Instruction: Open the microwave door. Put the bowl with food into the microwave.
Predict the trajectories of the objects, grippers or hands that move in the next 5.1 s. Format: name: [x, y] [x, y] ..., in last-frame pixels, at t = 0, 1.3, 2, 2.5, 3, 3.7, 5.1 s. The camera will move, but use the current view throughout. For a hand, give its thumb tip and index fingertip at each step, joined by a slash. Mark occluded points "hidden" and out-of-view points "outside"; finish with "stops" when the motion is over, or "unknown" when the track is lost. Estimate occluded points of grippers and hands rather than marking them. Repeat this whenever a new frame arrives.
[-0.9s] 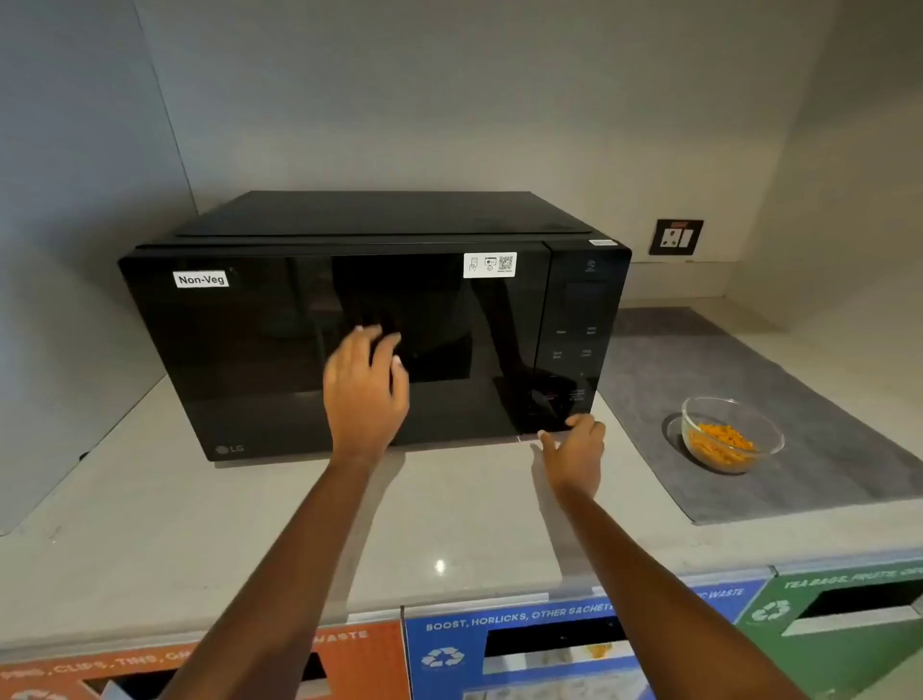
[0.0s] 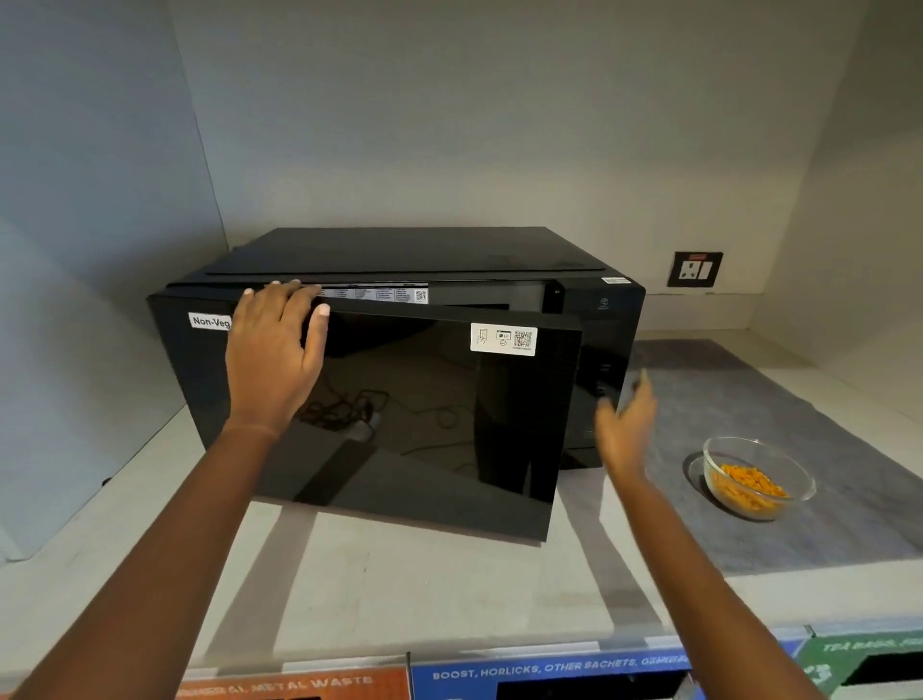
black microwave door: [378, 411] [294, 535] [167, 562] [125, 562] [163, 543] [122, 481] [122, 481]
left hand: [312, 306]/[307, 288] [144, 347]/[170, 320] outside/[38, 366] unknown
right hand: [599, 399]/[638, 371] [80, 538]/[126, 402] outside outside outside [526, 485]/[573, 427] [809, 459]/[764, 453]

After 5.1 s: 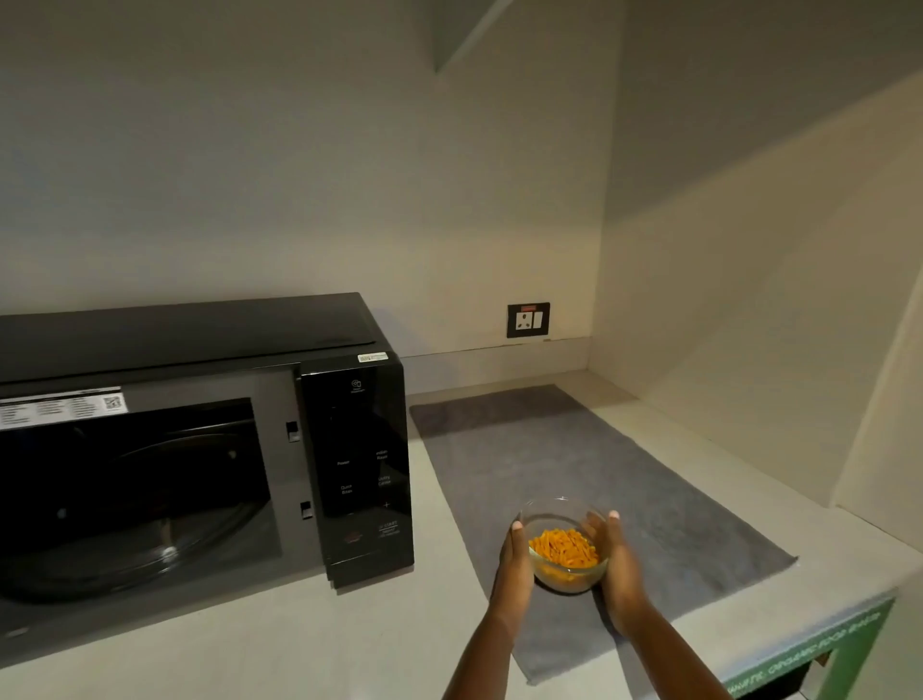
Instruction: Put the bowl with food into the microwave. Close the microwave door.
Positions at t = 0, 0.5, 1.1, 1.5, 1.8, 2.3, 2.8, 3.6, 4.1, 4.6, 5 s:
black microwave door: outside outside outside outside outside outside outside outside outside outside [42, 669]
glass bowl of orange food: [564, 550] [493, 590] [179, 636] [116, 539] [140, 496] [150, 482] [157, 476] [123, 485] stops
left hand: [518, 522]/[532, 523] [436, 560]/[455, 538] [89, 611]/[171, 569] [25, 515]/[99, 493] [52, 475]/[111, 464] [74, 464]/[140, 453] [80, 458]/[150, 450] outside outside unknown
right hand: [610, 513]/[577, 511] [543, 553]/[509, 545] [257, 577]/[237, 579] [192, 482]/[195, 478] [195, 450]/[195, 460] [191, 438]/[183, 449] [195, 434]/[182, 447] [158, 576]/[200, 537] outside/[228, 665] outside/[232, 681] outside/[262, 634]

